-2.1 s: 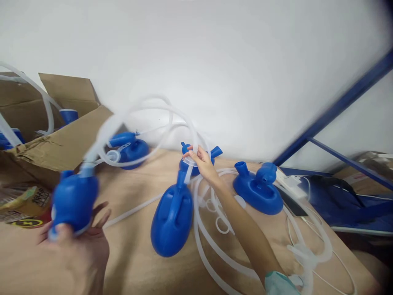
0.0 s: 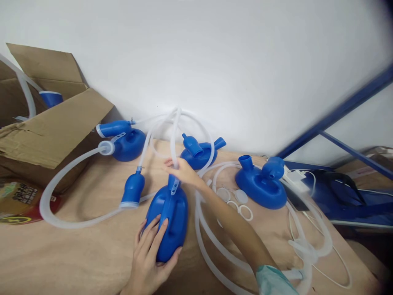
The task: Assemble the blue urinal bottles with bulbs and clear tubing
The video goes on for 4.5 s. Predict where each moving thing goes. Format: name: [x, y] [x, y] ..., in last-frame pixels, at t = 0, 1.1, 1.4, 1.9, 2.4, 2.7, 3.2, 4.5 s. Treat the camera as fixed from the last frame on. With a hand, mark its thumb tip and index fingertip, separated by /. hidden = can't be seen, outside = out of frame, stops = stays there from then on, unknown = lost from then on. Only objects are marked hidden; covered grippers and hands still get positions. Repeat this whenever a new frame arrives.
clear tube with cap: [166, 119] [170, 123] [162, 136] stops
blue urinal bottle: [167, 221] [166, 221] [162, 222] [161, 224] [150, 228] [149, 226] [149, 227] [158, 241]
white plastic ring: [213, 200] [213, 200] [213, 200] [218, 200] [198, 185] [183, 174] [181, 181] hidden
left hand: [172, 240]/[167, 220] [162, 240]/[163, 218] [156, 242]/[158, 218] [154, 243]/[156, 218] [139, 248]/[142, 223] [138, 250]/[140, 222] [136, 251]/[138, 222] [149, 252]/[156, 227]
right hand: [165, 168]/[165, 167] [186, 155]/[183, 158] [209, 181]/[205, 184] [215, 201]/[213, 205] [202, 179]/[200, 181] [186, 175]/[181, 171] [182, 187]/[177, 180] [188, 242]/[167, 255]

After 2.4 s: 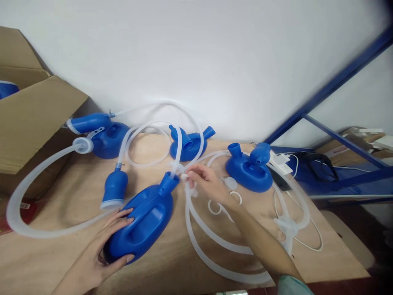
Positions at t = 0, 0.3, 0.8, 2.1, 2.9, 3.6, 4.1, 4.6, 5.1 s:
clear tube with cap: [152, 125] [152, 125] [152, 125] [152, 125] [152, 125] [152, 125] [152, 125] [141, 132] [134, 117]
blue urinal bottle: [140, 224] [139, 222] [139, 223] [149, 235] [151, 234] [151, 229] [152, 229] [145, 221] [144, 226]
white plastic ring: [185, 177] [169, 167] [168, 175] hidden hidden [192, 207] [188, 200] [168, 179] [168, 179]
left hand: [129, 245]/[130, 220] [128, 247]/[128, 219] [126, 248]/[126, 220] [139, 248]/[145, 222] [139, 247]/[151, 226] [152, 227]/[150, 214] [152, 225]/[150, 214] [143, 220]/[136, 211] [142, 222]/[134, 211]
right hand: [189, 170]/[187, 173] [172, 168]/[168, 164] [169, 180]/[164, 174] [177, 234]/[157, 249] [183, 257]/[171, 263] [177, 179]/[165, 187] [169, 175]/[163, 175] [160, 156]/[156, 146] [179, 135]/[170, 130]

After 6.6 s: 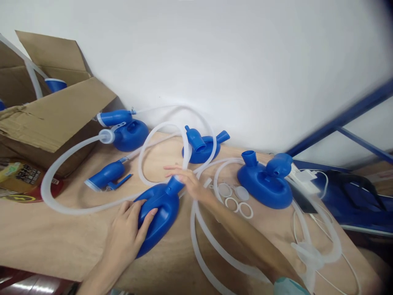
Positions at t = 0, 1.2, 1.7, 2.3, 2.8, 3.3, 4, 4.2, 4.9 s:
clear tube with cap: [157, 129] [146, 137] [155, 137] [165, 159] [164, 159] [172, 158] [183, 145] stops
blue urinal bottle: [155, 216] [147, 234] [156, 227] [150, 237] [150, 233] [150, 236] [147, 253] [147, 247] [147, 247]
left hand: [154, 211]/[147, 203] [150, 227]/[164, 205] [148, 227]/[163, 207] [152, 227]/[163, 206] [153, 227]/[164, 207] [154, 227]/[164, 208] [170, 202]/[171, 204] stops
right hand: [178, 174]/[166, 179] [172, 188]/[172, 193] [170, 174]/[169, 186] [183, 191]/[179, 190] [177, 169]/[179, 179] [177, 182]/[181, 189] [165, 202]/[167, 187] [168, 200]/[167, 183] [172, 198]/[166, 183]

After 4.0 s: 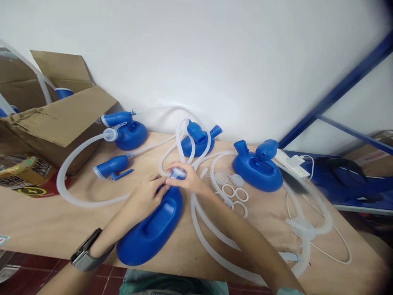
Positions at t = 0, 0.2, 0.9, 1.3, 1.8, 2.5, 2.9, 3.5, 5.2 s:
blue bulb funnel with white rim: [113, 166] [113, 166] [113, 166] [113, 166] [113, 166] [116, 165] [104, 161] [109, 221] hidden
clear tube with cap: [178, 131] [178, 132] [178, 132] [178, 133] [178, 134] [156, 121] [148, 125] [140, 173] hidden
blue urinal bottle: [150, 225] [150, 222] [151, 223] [149, 221] [149, 220] [161, 229] [165, 225] [167, 218] hidden
left hand: [169, 182]/[171, 187] [170, 181]/[170, 187] [168, 183]/[169, 187] [170, 185]/[170, 189] [170, 184]/[167, 187] [120, 170]/[112, 163] [112, 165]/[98, 155] [119, 223]/[102, 189] unknown
right hand: [165, 181]/[166, 170] [167, 181]/[166, 169] [171, 181]/[166, 168] [171, 181]/[167, 169] [173, 179]/[169, 170] [169, 185]/[175, 160] [164, 261]/[166, 202] [166, 226]/[170, 202] [123, 242]/[116, 205]

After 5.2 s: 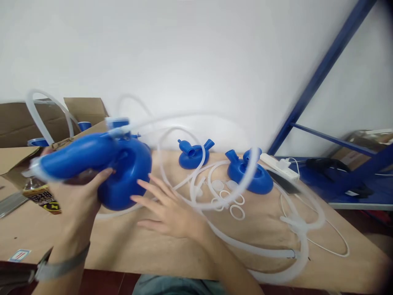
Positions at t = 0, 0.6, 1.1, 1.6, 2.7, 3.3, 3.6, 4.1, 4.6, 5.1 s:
blue bulb funnel with white rim: hidden [123, 159] [127, 152] stops
clear tube with cap: hidden [204, 141] [189, 178] [172, 188] [133, 214] [136, 221] [166, 209] stops
blue urinal bottle: hidden [132, 181] [135, 173] stops
blue urinal bottle with bulb: [194, 157] [194, 157] [194, 157] [194, 157] [192, 156] [177, 145] [181, 130] [165, 142] [265, 192] [272, 203]
right hand: [137, 227]/[132, 200] [208, 193]/[222, 174] [171, 207]/[170, 181] unknown

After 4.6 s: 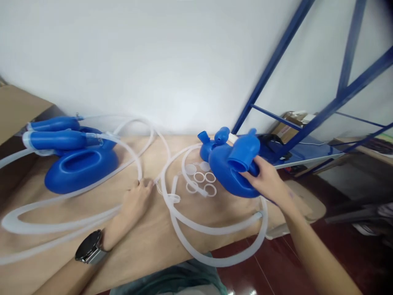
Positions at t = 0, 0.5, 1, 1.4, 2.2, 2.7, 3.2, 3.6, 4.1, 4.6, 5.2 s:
blue urinal bottle with bulb: [235, 170] [239, 177] [235, 195] [235, 195] [230, 202] [228, 204] [229, 205] [234, 207] [231, 204] [231, 202] [233, 195]
white plastic ring: [210, 190] [210, 190] [211, 186] [212, 166] [218, 166] [222, 165] hidden hidden hidden [228, 163] [228, 163]
left hand: [140, 189]/[150, 186] [179, 178]/[186, 176] [209, 191]/[212, 189] [211, 159]/[217, 161] [220, 150]/[229, 159] [227, 153]/[230, 159] [226, 167]/[234, 156] [222, 195]/[237, 199] [234, 171]/[240, 162] [213, 161]/[213, 159] [188, 187]/[188, 179]
right hand: [237, 167]/[240, 159] [245, 165]/[258, 153] [242, 177]/[253, 163] [236, 166]/[239, 155] [224, 173]/[230, 161] [217, 179]/[220, 160] [218, 177]/[217, 160] [223, 173]/[215, 163] [219, 177]/[220, 163] [221, 175]/[220, 158] [226, 178]/[239, 153]

